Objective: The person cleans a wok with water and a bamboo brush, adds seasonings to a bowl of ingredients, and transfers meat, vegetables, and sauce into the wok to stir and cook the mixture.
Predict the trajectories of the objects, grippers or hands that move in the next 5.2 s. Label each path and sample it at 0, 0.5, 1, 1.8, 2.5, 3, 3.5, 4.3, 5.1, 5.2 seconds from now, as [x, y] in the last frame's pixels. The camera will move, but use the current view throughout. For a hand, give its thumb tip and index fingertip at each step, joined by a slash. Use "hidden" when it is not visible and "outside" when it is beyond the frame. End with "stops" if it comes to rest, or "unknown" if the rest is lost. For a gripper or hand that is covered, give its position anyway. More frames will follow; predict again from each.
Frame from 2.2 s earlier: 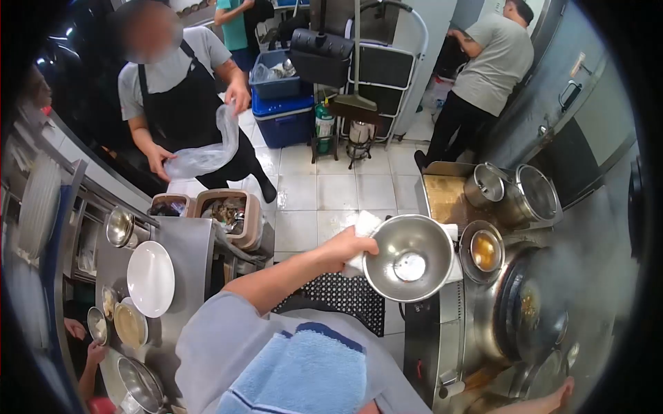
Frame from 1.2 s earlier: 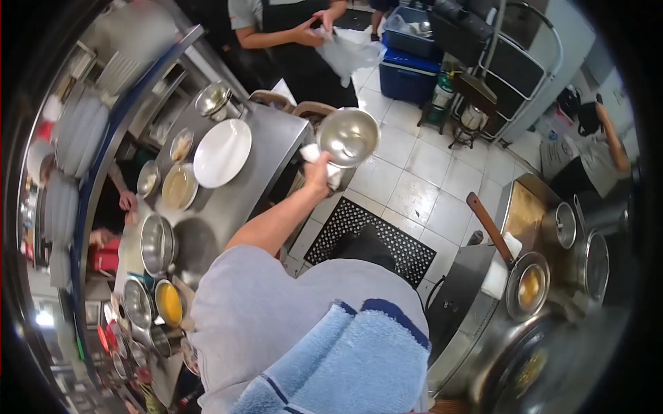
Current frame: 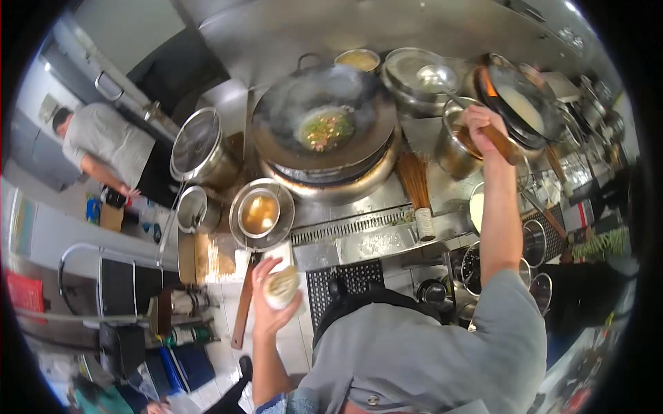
folded white cloth: [280, 287] [326, 174] [333, 176] [301, 265] [239, 279] [195, 276] [207, 254] [213, 263] stops
long ladle with wooden handle: [463, 108] [448, 115] [421, 143] [444, 133] [424, 136] [340, 171] [363, 137] [370, 149] [376, 152] [367, 160]
left hand: [299, 293]/[285, 269] [331, 185]/[320, 167] [335, 188]/[323, 172] [313, 264]/[312, 259] [248, 275]/[243, 266] [203, 277]/[197, 274] [213, 260]/[198, 257] [338, 172]/[331, 178] [340, 179]/[332, 178] [340, 181]/[333, 181]
right hand: [474, 105]/[479, 111] [455, 115]/[459, 119] [450, 152]/[428, 149] [445, 147]/[447, 145] [439, 160]/[430, 143] [375, 219]/[365, 179] [360, 162]/[367, 140] [381, 177]/[374, 150] [379, 188]/[388, 157] [368, 191]/[376, 162]

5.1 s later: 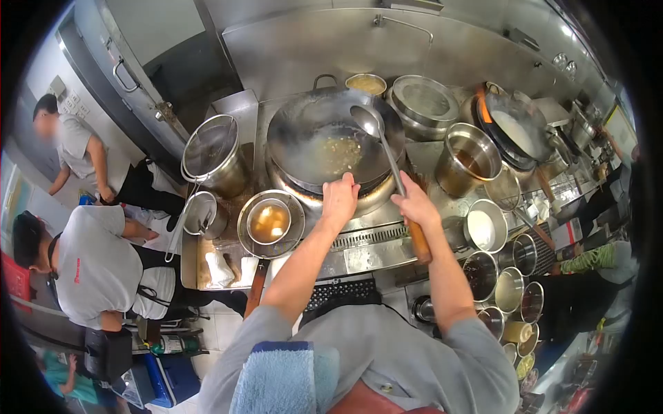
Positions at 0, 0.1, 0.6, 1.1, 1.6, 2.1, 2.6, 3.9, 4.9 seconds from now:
long ladle with wooden handle: [392, 168] [383, 174] [373, 181] [374, 171] [389, 171] [528, 309] [524, 308] [534, 306] [517, 328]
small metal sauce spoon: hidden hidden hidden hidden hidden [483, 290] [476, 287] [477, 272] [496, 268]
left hand: [357, 190]/[350, 190] [359, 192]/[352, 192] [358, 194]/[351, 192] [357, 185]/[350, 183] [357, 185]/[349, 185] [459, 285]/[459, 278] [467, 297]/[464, 289] [470, 270]/[464, 267] [470, 273]/[464, 279]
right hand: [394, 199]/[401, 173] [384, 202]/[389, 177] [383, 212]/[380, 182] [378, 198]/[380, 171] [387, 202]/[395, 172] [513, 335]/[522, 318] [514, 325]/[521, 313] [522, 326]/[528, 315] [511, 364]/[512, 344]

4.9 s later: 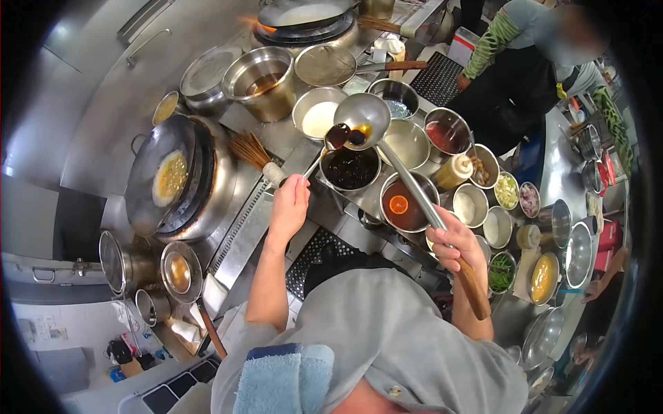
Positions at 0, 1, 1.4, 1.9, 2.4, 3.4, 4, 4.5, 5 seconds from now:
long ladle with wooden handle: [409, 184] [412, 195] [413, 195] [425, 199] [435, 201] [449, 138] [448, 136] [455, 132] [461, 121]
small metal sauce spoon: [324, 151] [325, 149] [329, 152] [329, 156] [335, 158] [333, 177] stops
squeeze bottle of yellow liquid: [454, 171] [454, 171] [454, 171] [454, 171] [454, 171] hidden [456, 178] [459, 167] [402, 183]
left hand: [302, 180]/[307, 189] [307, 176]/[304, 178] [309, 177]/[306, 178] [308, 185]/[305, 184] [317, 189]/[313, 190] [457, 205]/[459, 178] [467, 173]/[465, 157] [472, 173]/[462, 152] [418, 203]/[394, 160]
right hand: [441, 231]/[427, 203] [436, 235]/[421, 208] [439, 233]/[424, 207] [451, 234]/[434, 208] [461, 233]/[442, 209] [461, 172]/[455, 149] [456, 166]/[450, 144] [468, 158]/[460, 139] [478, 148]/[468, 132]

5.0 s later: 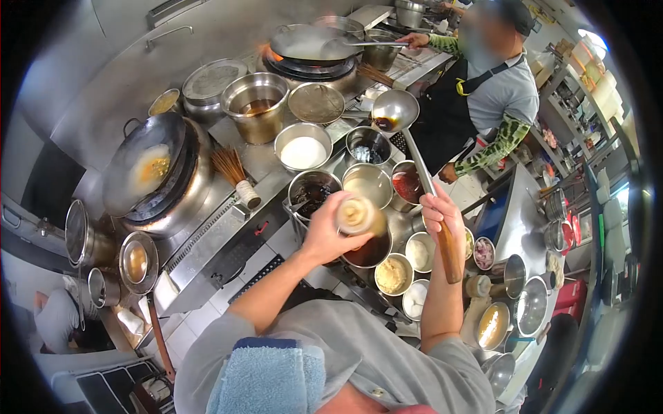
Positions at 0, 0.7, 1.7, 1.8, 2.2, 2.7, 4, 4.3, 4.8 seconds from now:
long ladle with wooden handle: [421, 171] [413, 177] [323, 158] [282, 144] [165, 141] [160, 165] [157, 157] [150, 168] [151, 179]
squeeze bottle of yellow liquid: [357, 216] [187, 275] [176, 244] [178, 244] [180, 242] [176, 248] [95, 228] [104, 189] [112, 181]
left hand: [369, 235]/[353, 195] [197, 281]/[163, 268] [185, 252]/[168, 235] [189, 252]/[171, 234] [193, 248]/[170, 234] [191, 253]/[177, 242] [106, 238]/[92, 233] [103, 207]/[94, 194] [105, 191]/[104, 179]
right hand: [432, 195]/[426, 181] [417, 201]/[415, 183] [347, 185]/[338, 178] [311, 172]/[300, 162] [179, 143]/[175, 139] [166, 180]/[162, 165] [166, 173]/[164, 151] [155, 189]/[157, 170] [152, 198]/[155, 183]

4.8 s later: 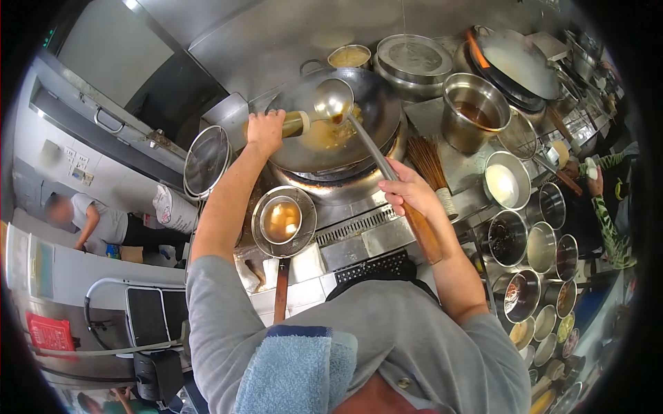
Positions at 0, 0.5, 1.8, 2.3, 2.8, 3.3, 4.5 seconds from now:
squeeze bottle of yellow liquid: [288, 125] [283, 130] [275, 213] [572, 300] [549, 296] stops
squeeze bottle of dark sauce: hidden hidden hidden [556, 375] [566, 382] [509, 297] [297, 125]
left hand: [274, 133]/[277, 118] [271, 137]/[273, 124] [281, 239]/[289, 166] [570, 309]/[579, 284] [547, 301]/[563, 271] [489, 315]/[499, 287] [293, 141]/[285, 119]
right hand: [381, 185]/[376, 162] [383, 188]/[377, 166] [371, 183]/[382, 169] [551, 373]/[561, 382] unknown

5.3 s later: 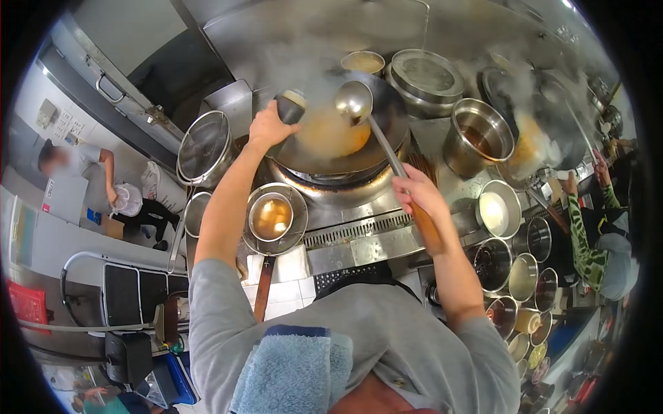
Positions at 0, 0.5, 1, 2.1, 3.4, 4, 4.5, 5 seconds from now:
long ladle with wooden handle: [390, 155] [374, 166] [447, 239] [447, 239] [385, 160] [388, 157] [400, 165] [389, 152]
squeeze bottle of dark sauce: [289, 109] [256, 122] [407, 273] hidden hidden hidden hidden hidden
left hand: [296, 130]/[274, 108] [273, 144]/[253, 118] [412, 299]/[404, 226] [418, 376]/[430, 356] [358, 180]/[353, 184] [358, 187]/[350, 194] [358, 189]/[349, 194] [359, 178]/[352, 185]
right hand: [394, 180]/[389, 173] [375, 190]/[373, 172] [418, 323]/[463, 258] [536, 397]/[542, 401] [390, 177]/[387, 158] [393, 188]/[398, 158] [397, 197]/[407, 168] [396, 185]/[400, 158]

